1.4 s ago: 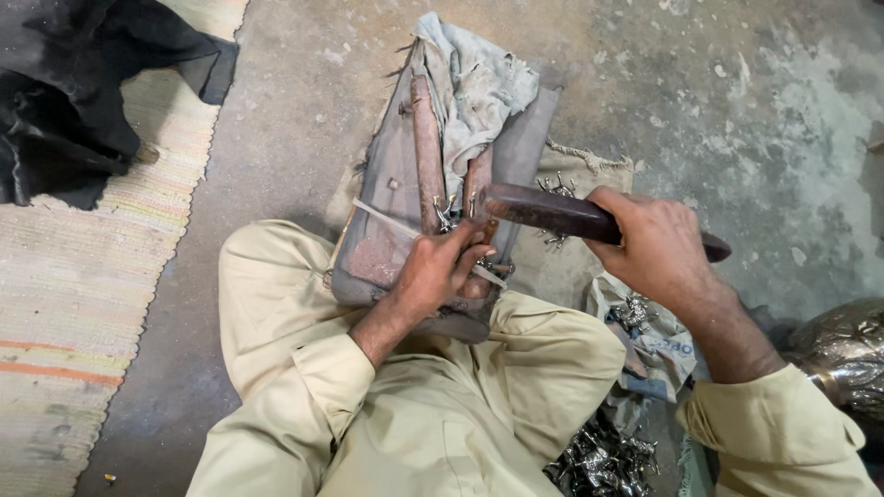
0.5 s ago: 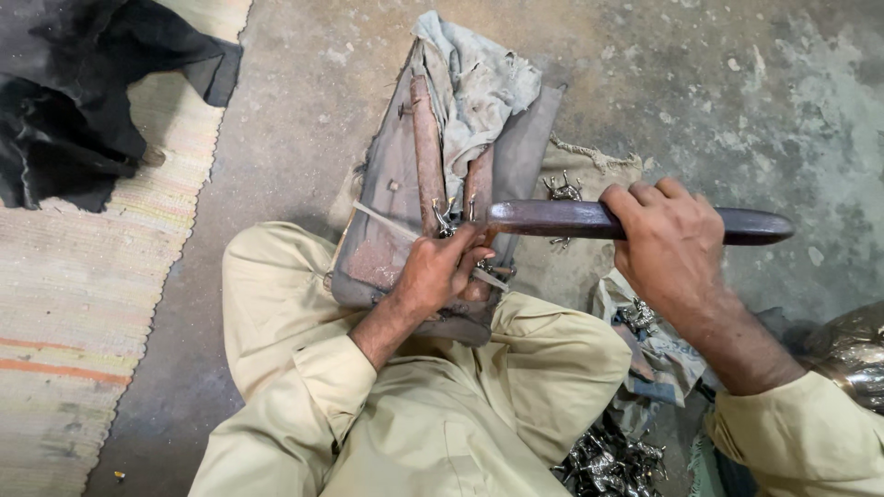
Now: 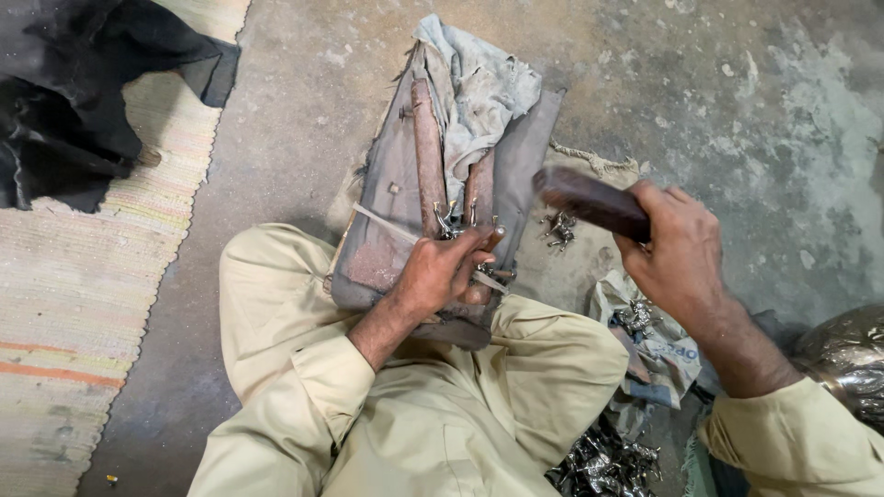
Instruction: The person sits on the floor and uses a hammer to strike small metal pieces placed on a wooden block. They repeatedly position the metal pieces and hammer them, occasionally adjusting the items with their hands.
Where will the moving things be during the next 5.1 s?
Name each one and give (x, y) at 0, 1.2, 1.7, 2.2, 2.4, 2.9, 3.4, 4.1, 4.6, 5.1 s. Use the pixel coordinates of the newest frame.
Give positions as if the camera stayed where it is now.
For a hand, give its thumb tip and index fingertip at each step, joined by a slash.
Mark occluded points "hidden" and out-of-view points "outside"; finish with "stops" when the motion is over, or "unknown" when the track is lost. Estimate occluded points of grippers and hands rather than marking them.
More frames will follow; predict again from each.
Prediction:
dark wooden mallet stick: (624, 214) (621, 272) (632, 284) (626, 285) (630, 282) (647, 282) (619, 293) (612, 294) (607, 303) (620, 275)
small orange-handled chisel: (490, 242) (505, 249) (505, 247) (506, 248) (504, 245) (506, 245) (505, 246) (504, 247) (491, 221) (477, 224)
left hand: (471, 260)/(489, 225) (498, 261)/(508, 236) (492, 258)/(517, 233) (485, 259)/(517, 236) (489, 257)/(515, 233) (486, 252)/(519, 232) (477, 249)/(518, 233) (478, 244)/(520, 235) (481, 221)/(510, 213) (475, 242)/(480, 211)
right hand: (620, 230)/(626, 208) (613, 281)/(615, 245) (623, 297)/(626, 258) (615, 292)/(627, 269) (618, 290)/(626, 260) (618, 278)/(647, 264) (612, 311)/(617, 273) (604, 304)/(613, 274) (595, 317)/(597, 277) (591, 265)/(621, 251)

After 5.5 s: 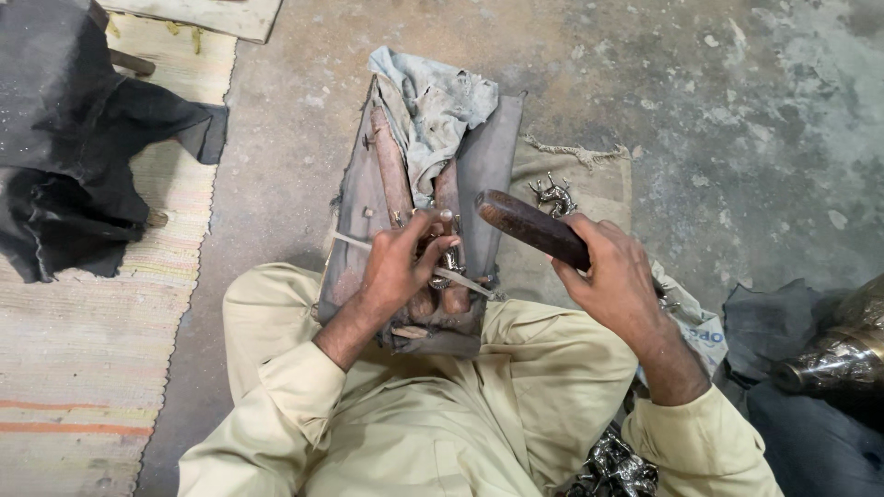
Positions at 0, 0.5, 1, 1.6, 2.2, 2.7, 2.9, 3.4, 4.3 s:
dark wooden mallet stick: (569, 246) (586, 242) (594, 240) (591, 246) (564, 239) (592, 205) (585, 215) (588, 207) (601, 213)
small orange-handled chisel: (442, 226) (449, 239) (450, 241) (429, 230) (456, 227) (459, 231) (459, 236) (465, 239) (473, 244)
left hand: (451, 242)/(443, 215) (443, 246)/(454, 221) (442, 250)/(458, 221) (434, 237)/(431, 219) (458, 247)/(458, 218) (457, 250)/(456, 221) (457, 252)/(458, 227) (462, 256)/(465, 229) (453, 264)/(471, 231)
right hand: (556, 262)/(561, 227) (583, 251)/(573, 223) (588, 251)/(576, 220) (584, 254)/(580, 229) (545, 253)/(561, 228) (586, 218)/(573, 190) (587, 225)/(568, 194) (581, 222)/(577, 201) (595, 231)/(596, 206)

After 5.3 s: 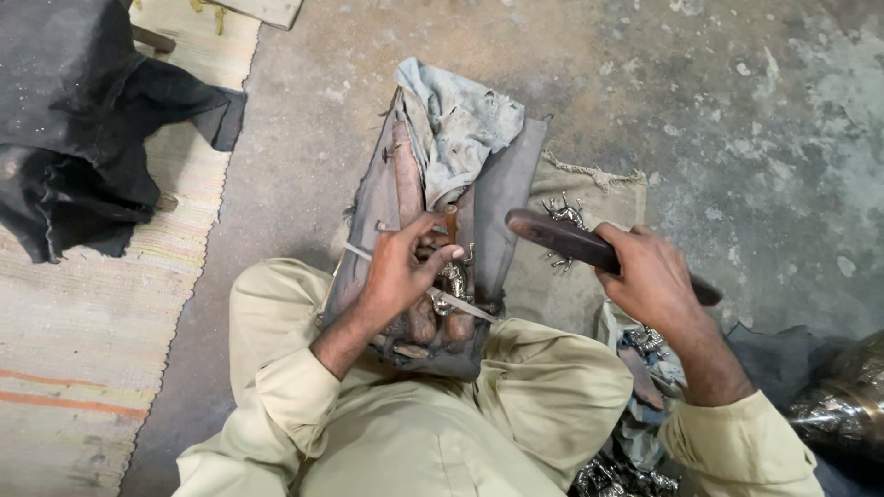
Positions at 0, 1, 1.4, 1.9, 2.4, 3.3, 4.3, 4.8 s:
dark wooden mallet stick: (610, 257) (609, 256) (615, 248) (623, 268) (612, 266) (572, 269) (528, 306) (561, 291)
small orange-handled chisel: (450, 228) (478, 263) (480, 264) (484, 266) (482, 263) (474, 252) (389, 254) (422, 238)
left hand: (456, 252)/(448, 219) (474, 279)/(478, 252) (474, 277)/(482, 249) (460, 284)/(485, 252) (466, 279)/(484, 254) (474, 273)/(478, 246) (402, 249)/(394, 233) (441, 257)/(432, 232)
right hand: (599, 269)/(598, 242) (603, 270)/(595, 240) (604, 259)/(610, 235) (619, 276)/(607, 245) (604, 278)/(604, 254) (563, 291)/(579, 274) (519, 337)/(494, 304) (548, 288)/(536, 266)

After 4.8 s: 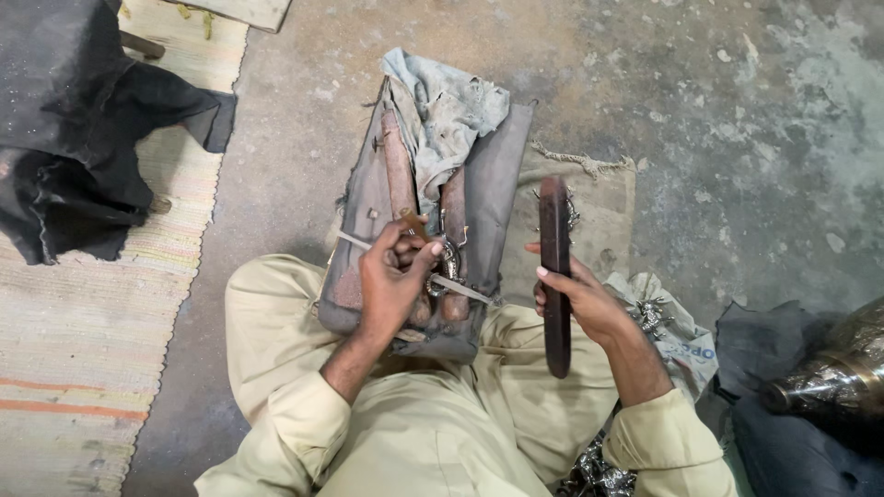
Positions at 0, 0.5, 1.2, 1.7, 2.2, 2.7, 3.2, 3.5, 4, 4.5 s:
dark wooden mallet stick: (555, 276) (555, 214) (580, 193) (572, 181) (580, 196) (587, 195) (590, 210) (600, 225) (596, 223) (589, 233)
small orange-handled chisel: (416, 228) (435, 239) (432, 232) (436, 236) (444, 240) (451, 242) (455, 245) (454, 251) (460, 257) (420, 242)
left hand: (435, 246)/(425, 221) (454, 245)/(438, 228) (453, 239)/(434, 226) (455, 242)/(437, 228) (459, 248)/(443, 229) (458, 253)/(445, 230) (456, 260)/(453, 238) (452, 266)/(454, 244) (446, 275)/(458, 248) (437, 248)/(426, 225)
right hand: (543, 273)/(530, 253) (548, 227)/(546, 182) (569, 205)/(553, 173) (571, 197)/(563, 163) (577, 210)/(573, 174) (587, 209)/(584, 178) (583, 221)/(575, 186) (595, 231)/(575, 206) (589, 231)/(579, 200) (583, 248)/(576, 221)

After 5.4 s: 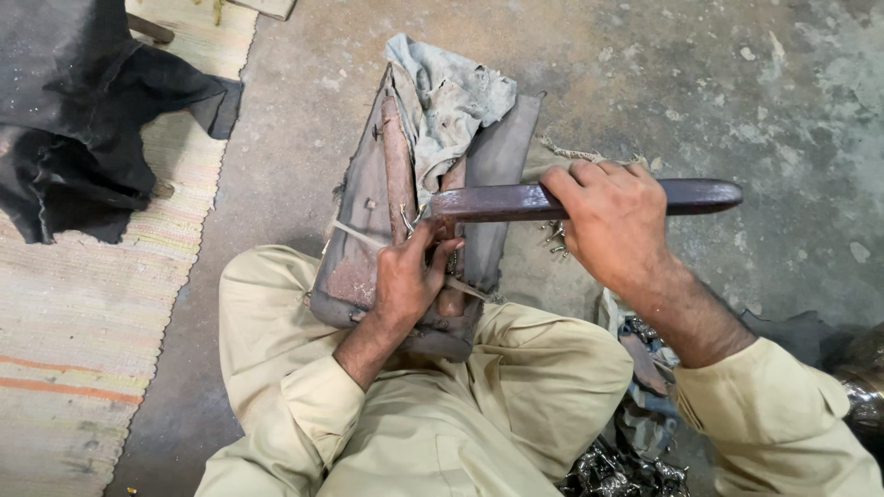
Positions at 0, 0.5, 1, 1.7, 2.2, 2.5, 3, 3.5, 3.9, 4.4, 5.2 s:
dark wooden mallet stick: (583, 200) (585, 194) (585, 201) (572, 197) (573, 333) (476, 401) stops
small orange-handled chisel: (439, 229) (446, 229) (450, 232) (457, 235) (298, 224) (298, 200) (298, 162) (322, 147) (343, 164) (418, 254) (408, 234)
shiny metal animal figurine: (445, 254) (445, 254) (445, 254) (445, 254) (445, 254) (445, 254) (445, 254) (445, 254) (445, 254) (445, 254) (446, 230)
pale elastic cord: (385, 247) (385, 247) (385, 247) (385, 247) (385, 247) (408, 262) (359, 221) (398, 228) (416, 215) (429, 228) (433, 183)
left hand: (454, 239)/(442, 220) (458, 242)/(445, 217) (460, 246)/(452, 217) (461, 256)/(453, 225) (312, 227)/(312, 217) (376, 233)/(373, 216) (302, 134)/(310, 142) (340, 144)/(348, 148) (346, 190)/(361, 162) (437, 271)/(414, 221) (423, 241)/(399, 196)
right hand: (574, 211)/(555, 186) (582, 195)/(561, 175) (587, 206)/(568, 182) (583, 218)/(577, 179) (552, 334)/(559, 329) (520, 336)/(525, 318) (467, 310)/(482, 291) (545, 251)/(545, 247) (524, 246)/(523, 231) (517, 261)/(514, 250) (483, 292)/(495, 263)

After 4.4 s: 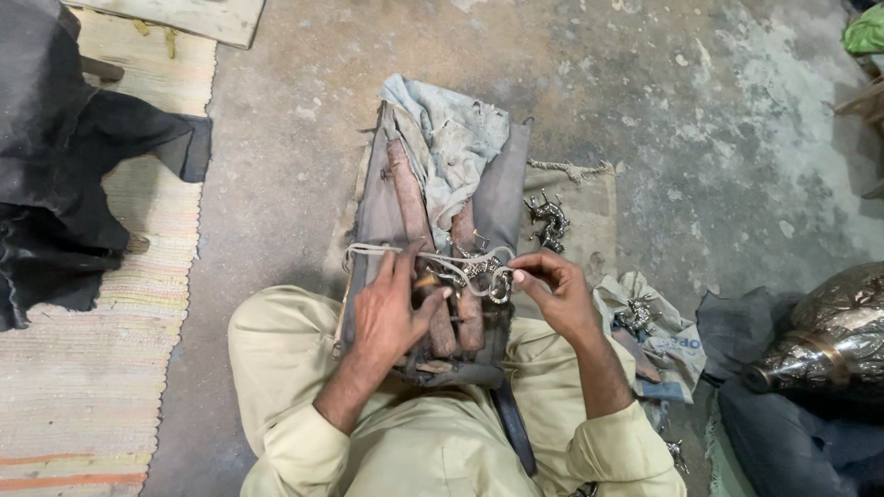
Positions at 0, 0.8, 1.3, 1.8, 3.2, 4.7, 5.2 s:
small orange-handled chisel: (424, 282) (412, 264) (418, 324) (409, 331) (424, 214) (333, 200) (235, 213)
shiny metal animal figurine: (479, 269) (482, 273) (471, 293) (442, 314) (446, 294) stops
pale elastic cord: (437, 258) (433, 213) (433, 213) (433, 213) (454, 223) (378, 297) (349, 289)
left hand: (445, 297)/(416, 250) (429, 270)/(398, 227) (425, 346)/(388, 273) (417, 354)/(383, 277) (422, 222)/(426, 208) (345, 165)/(360, 178) (259, 207)/(265, 201)
right hand: (517, 276)/(512, 266) (496, 314)/(505, 285) (490, 276)/(491, 285) (456, 332)/(463, 324) (458, 325)/(500, 282) (455, 319)/(466, 285) (465, 320)/(471, 290)

